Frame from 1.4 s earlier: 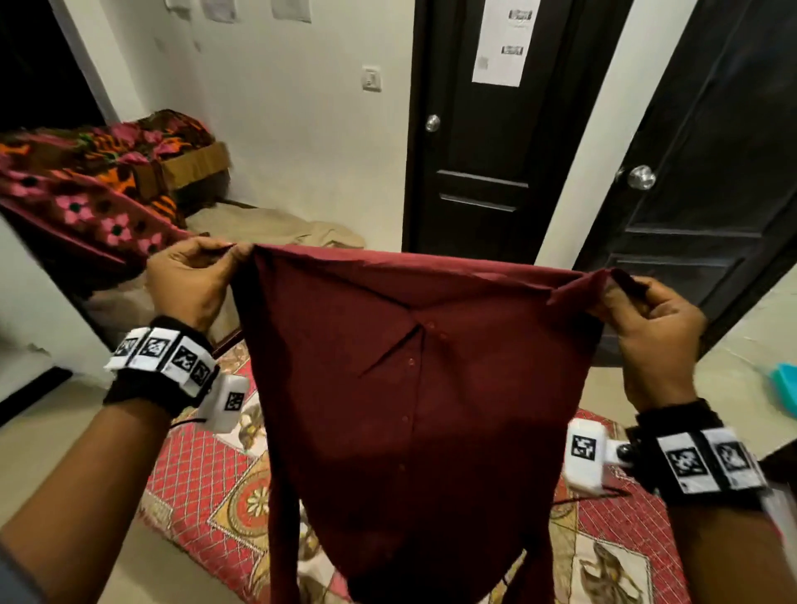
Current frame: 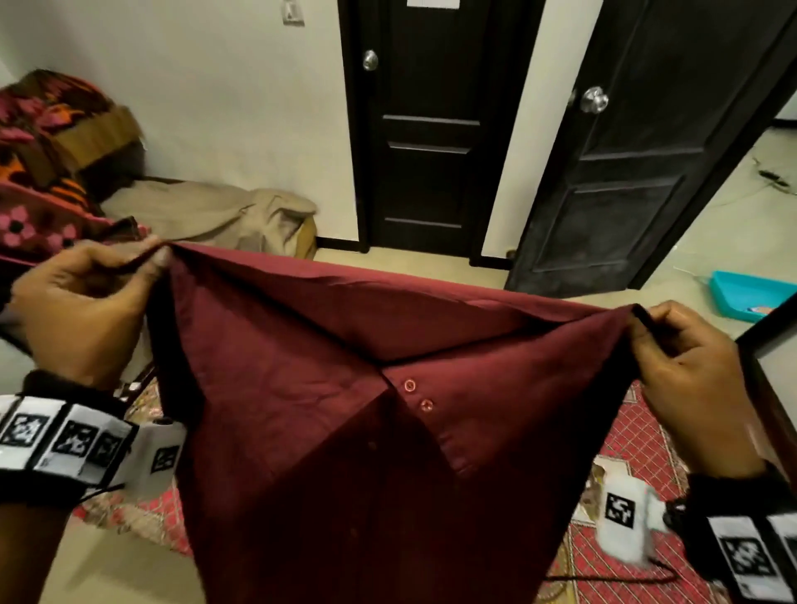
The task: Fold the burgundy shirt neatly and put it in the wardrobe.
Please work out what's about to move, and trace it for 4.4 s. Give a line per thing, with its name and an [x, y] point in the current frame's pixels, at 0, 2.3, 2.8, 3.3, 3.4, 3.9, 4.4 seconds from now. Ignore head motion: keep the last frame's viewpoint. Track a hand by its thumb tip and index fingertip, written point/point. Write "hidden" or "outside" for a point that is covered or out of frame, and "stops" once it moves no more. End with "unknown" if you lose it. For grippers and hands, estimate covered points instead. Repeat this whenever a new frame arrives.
burgundy button-up shirt: [386, 461] hidden [397, 437] [402, 433] [403, 436] [414, 443] [423, 445]

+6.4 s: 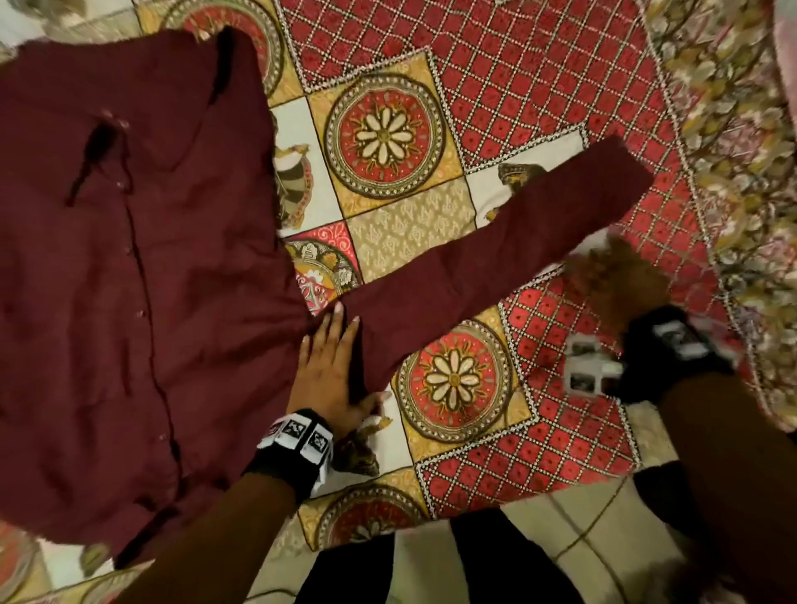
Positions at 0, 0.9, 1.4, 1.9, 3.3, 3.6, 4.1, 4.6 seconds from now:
burgundy button-up shirt: [149, 299] [226, 327] [221, 328] [169, 324] [91, 328] [66, 332] outside outside
left hand: [390, 391]/[353, 320] [383, 375]/[367, 350] [393, 384]/[342, 312] [402, 376]/[347, 310] outside outside outside outside
right hand: [600, 243]/[593, 244] [645, 227]/[647, 213] [480, 321]/[478, 258] [496, 277]/[514, 225] [16, 511]/[31, 484] outside/[13, 485] [30, 488]/[46, 442] [28, 485]/[42, 439]

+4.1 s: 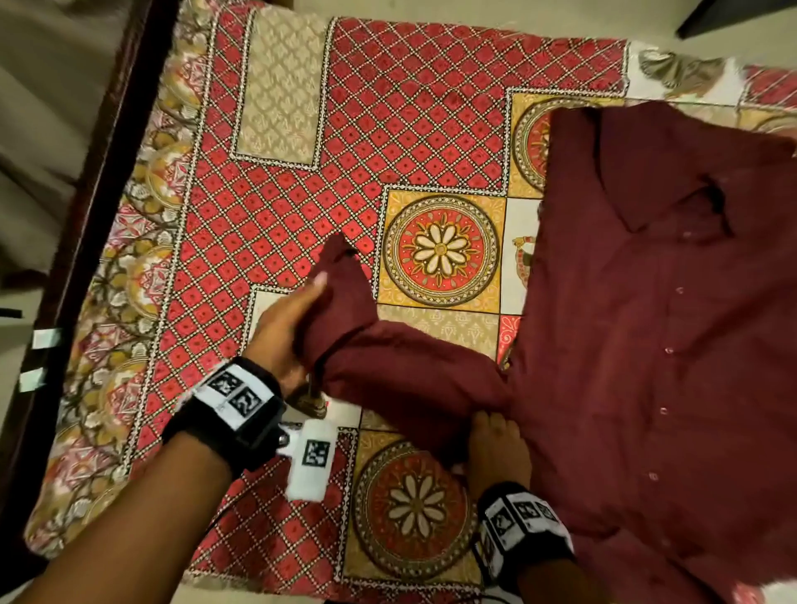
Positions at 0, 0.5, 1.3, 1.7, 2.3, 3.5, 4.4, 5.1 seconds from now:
burgundy button-up shirt: [660, 349] [657, 347] [637, 355] [634, 351] [666, 365] [681, 371] [688, 414] [721, 417]
left hand: [329, 282]/[335, 284] [362, 308]/[356, 283] [280, 312]/[301, 281] [267, 319]/[276, 239] [391, 384]/[411, 348] [510, 529]/[506, 538] [518, 561]/[517, 567] outside
right hand: [455, 459]/[475, 419] [456, 455]/[477, 415] [396, 417]/[413, 369] [397, 431]/[454, 347] [456, 452]/[490, 407] [783, 544]/[777, 546] outside outside

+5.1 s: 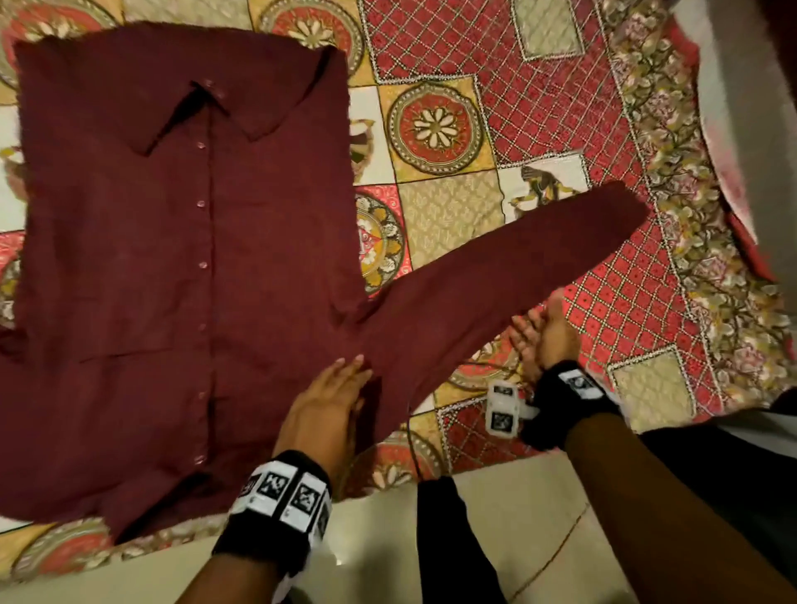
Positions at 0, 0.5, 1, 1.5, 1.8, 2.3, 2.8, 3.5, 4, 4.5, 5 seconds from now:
burgundy button-up shirt: [205, 274] [241, 261] [239, 246] [211, 248] [205, 242] [207, 237] [222, 225] [221, 224] [208, 190] [181, 258] [162, 246]
left hand: [357, 401]/[372, 373] [389, 394]/[383, 315] [395, 347]/[392, 303] [283, 336]/[249, 249] [265, 296]/[249, 235] [258, 265]/[242, 168] [256, 189]/[232, 119] [260, 189]/[250, 87] [124, 345]/[93, 327] [159, 452]/[70, 444] [52, 329]/[15, 309]

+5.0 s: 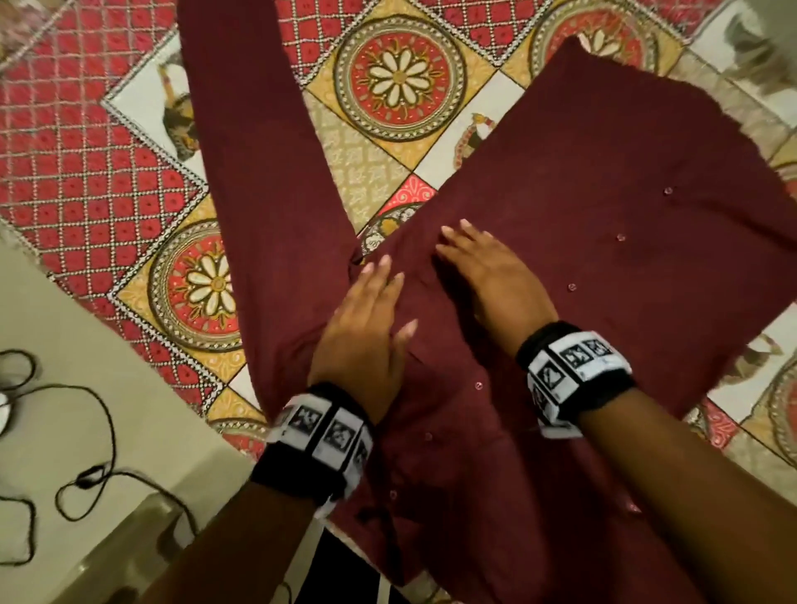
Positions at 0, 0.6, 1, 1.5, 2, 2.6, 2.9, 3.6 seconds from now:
burgundy button-up shirt: [536, 324] [537, 314] [552, 309] [553, 304] [498, 261] [453, 238] [493, 274] [515, 273]
left hand: [413, 319]/[399, 271] [452, 360]/[458, 238] [460, 356]/[467, 231] [465, 318]/[444, 242] [279, 219]/[313, 192] [229, 55]/outside [215, 61]/outside [222, 8]/[214, 23]
right hand: [470, 287]/[441, 242] [481, 252]/[485, 177] [572, 118]/[614, 73] [622, 145]/[656, 129] [282, 275]/[279, 235] [258, 246]/[310, 218] [254, 240]/[306, 210] [354, 181]/[352, 172]

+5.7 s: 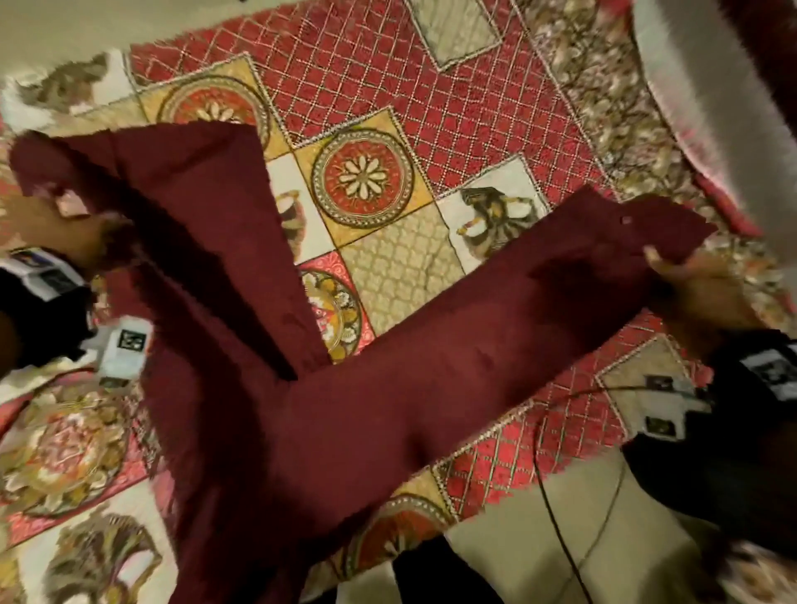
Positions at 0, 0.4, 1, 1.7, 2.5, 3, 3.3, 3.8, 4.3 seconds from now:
burgundy button-up shirt: hidden [273, 346] [261, 335] [254, 372] [265, 349] [249, 325] [241, 324] [244, 321] [261, 337]

